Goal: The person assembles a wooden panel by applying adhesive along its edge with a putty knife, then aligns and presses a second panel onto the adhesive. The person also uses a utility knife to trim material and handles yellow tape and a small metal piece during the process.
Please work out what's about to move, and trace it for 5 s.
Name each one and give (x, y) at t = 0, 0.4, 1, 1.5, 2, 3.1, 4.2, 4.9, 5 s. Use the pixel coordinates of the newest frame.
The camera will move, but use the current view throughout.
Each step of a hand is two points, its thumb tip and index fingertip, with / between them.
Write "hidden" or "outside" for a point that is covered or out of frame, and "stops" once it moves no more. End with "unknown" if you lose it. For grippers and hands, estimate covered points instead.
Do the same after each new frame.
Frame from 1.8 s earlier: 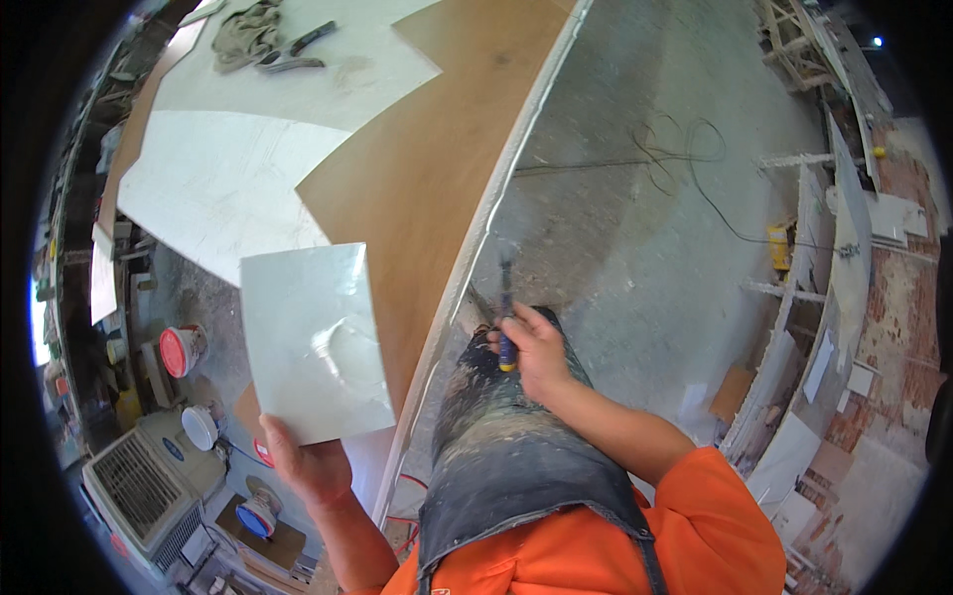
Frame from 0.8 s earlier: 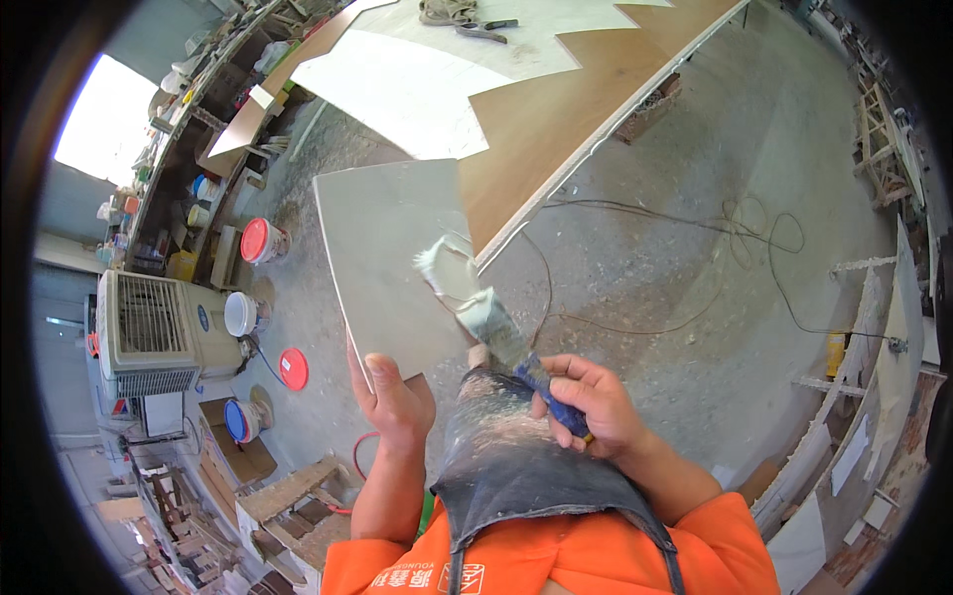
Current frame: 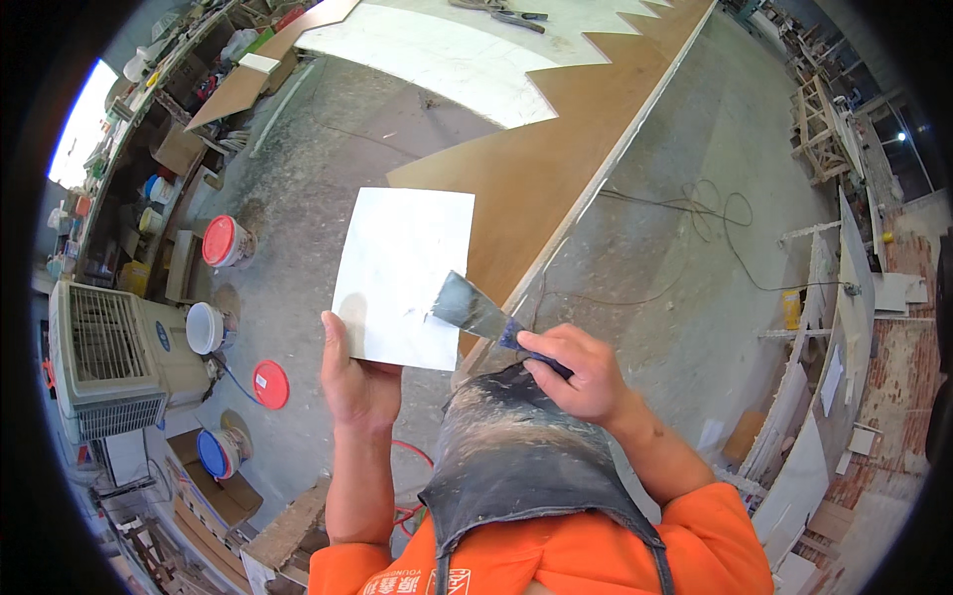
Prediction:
white square mixing plate: (404, 278) (390, 269) (394, 235) (393, 265) (387, 267) (367, 270) (369, 266) (355, 280) (357, 280)
blue-handled putty knife: (506, 330) (531, 338) (625, 250) (607, 209) (592, 227) (547, 290) (538, 333) (527, 349) (532, 359)
left hand: (322, 312)/(363, 287) (312, 303)/(351, 279) (301, 289)/(337, 262) (298, 320)/(325, 298) (290, 315)/(321, 294) (278, 281)/(318, 267) (287, 269)/(323, 251) (274, 280)/(308, 265) (278, 277)/(312, 264)
right hand: (535, 363)/(524, 338) (560, 375)/(553, 345) (634, 267)/(626, 256) (606, 221)/(603, 215) (586, 244)/(590, 236) (533, 309)/(544, 300) (537, 357)/(535, 344) (519, 371)/(528, 359) (525, 385)/(530, 371)

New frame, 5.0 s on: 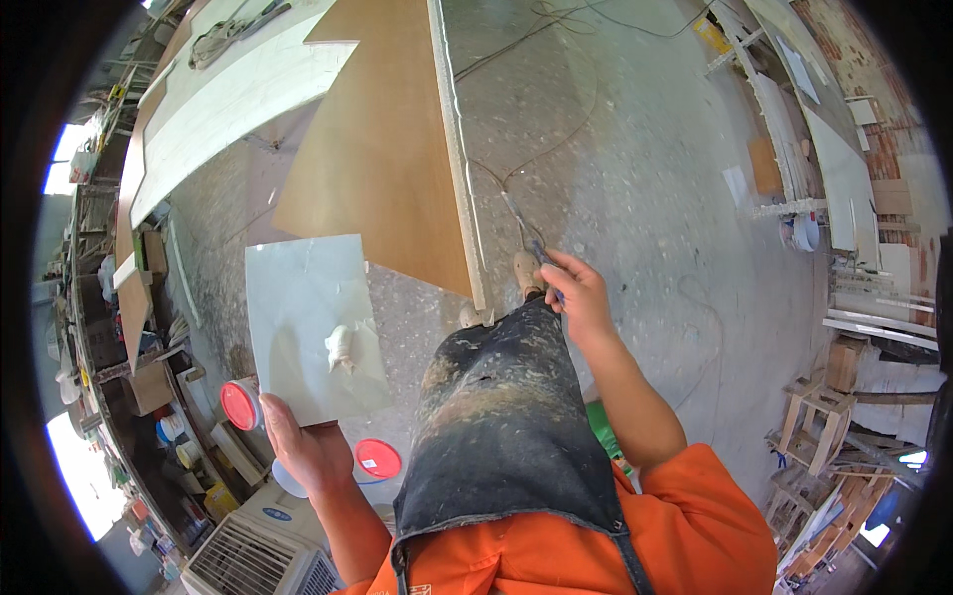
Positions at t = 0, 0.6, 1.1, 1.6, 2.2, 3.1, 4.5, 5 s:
white square mixing plate: (314, 330) (326, 321) (333, 312) (405, 219) (342, 91) (233, 104) stops
blue-handled putty knife: (532, 242) (505, 325) (530, 343) (534, 246) (629, 63) outside (274, 79) (274, 79)
narrow wood-look edge strip: (457, 161) (457, 161) (457, 161) (457, 161) (457, 161) (457, 161) (460, 62) (457, 73)
left hand: (260, 397)/(277, 356) (262, 386)/(284, 345) (264, 377)/(291, 338) (321, 292)/(355, 252) (289, 170)/(308, 136) (279, 106)/(285, 117) (472, 94)/(468, 90) (463, 161)/(469, 168)
right hand: (546, 270)/(540, 254) (511, 355)/(507, 336) (539, 371)/(537, 354) (572, 294)/(553, 252) (646, 104)/(630, 84) outside/(413, 2) outside outside

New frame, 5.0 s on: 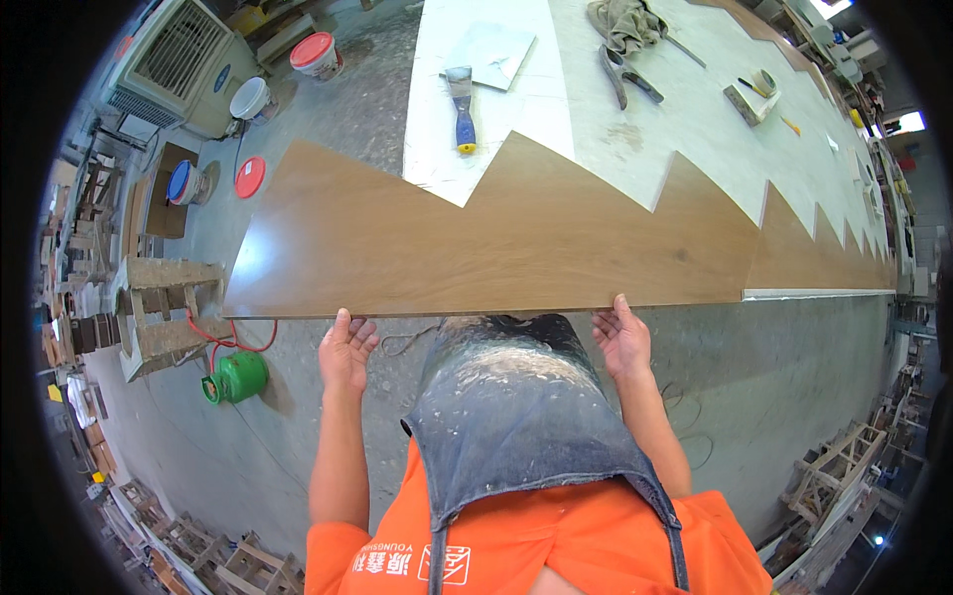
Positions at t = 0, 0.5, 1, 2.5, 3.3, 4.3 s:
narrow wood-look edge strip: (484, 312) (484, 311) (487, 312) (519, 303) stops
narrow wood-look edge strip: (823, 293) (823, 293) (823, 293) (823, 293) (835, 294) (779, 297)
left hand: (344, 312)/(355, 314) (343, 310)/(356, 311) (343, 307)/(359, 314) (746, 318)/(754, 290) (796, 305)/(795, 286) (721, 289)/(715, 292)
right hand: (622, 296)/(608, 307) (620, 299)/(612, 306) (615, 297)/(605, 310) (749, 395)/(744, 390) (818, 346)/(813, 343) (833, 286)/(826, 290)

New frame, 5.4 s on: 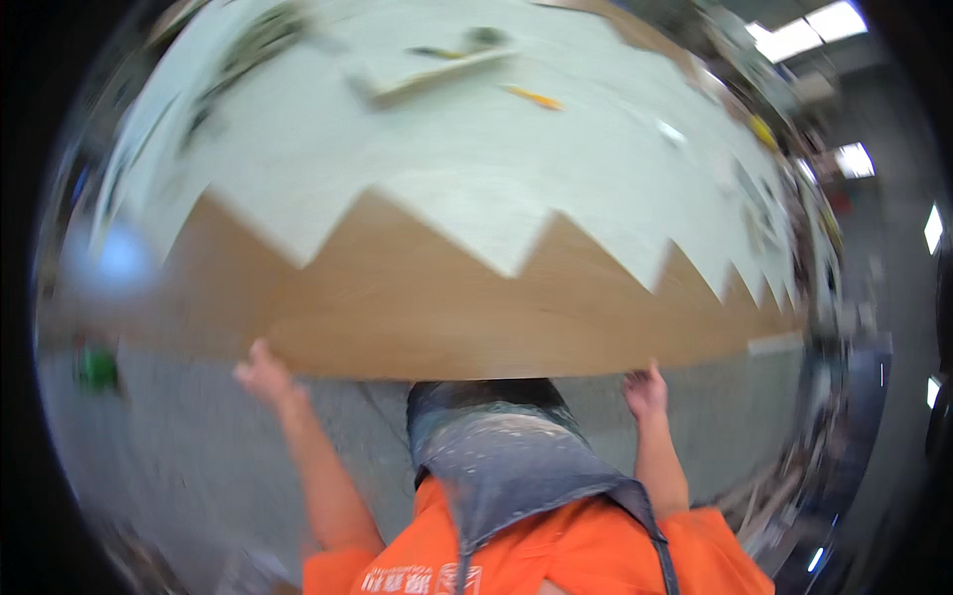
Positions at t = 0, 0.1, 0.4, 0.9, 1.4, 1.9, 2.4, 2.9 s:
narrow wood-look edge strip: (499, 376) (542, 374) (599, 364) (661, 360) stops
narrow wood-look edge strip: (774, 344) (774, 344) (774, 344) (774, 344) (774, 344) (778, 344) (766, 348) (747, 347)
left hand: (258, 338)/(254, 346) (266, 342)/(271, 350) (292, 332)/(297, 336) (658, 372)/(646, 369) (750, 358)/(751, 340) (760, 351)/(758, 338) (747, 353)/(737, 353) (725, 343)/(717, 345)
right hand: (649, 361)/(638, 363) (642, 359)/(632, 363) (613, 359)/(596, 366) (688, 401)/(680, 398) (728, 416)/(722, 414) (754, 375)/(749, 374) (767, 354)/(762, 353) (774, 338)/(766, 338)

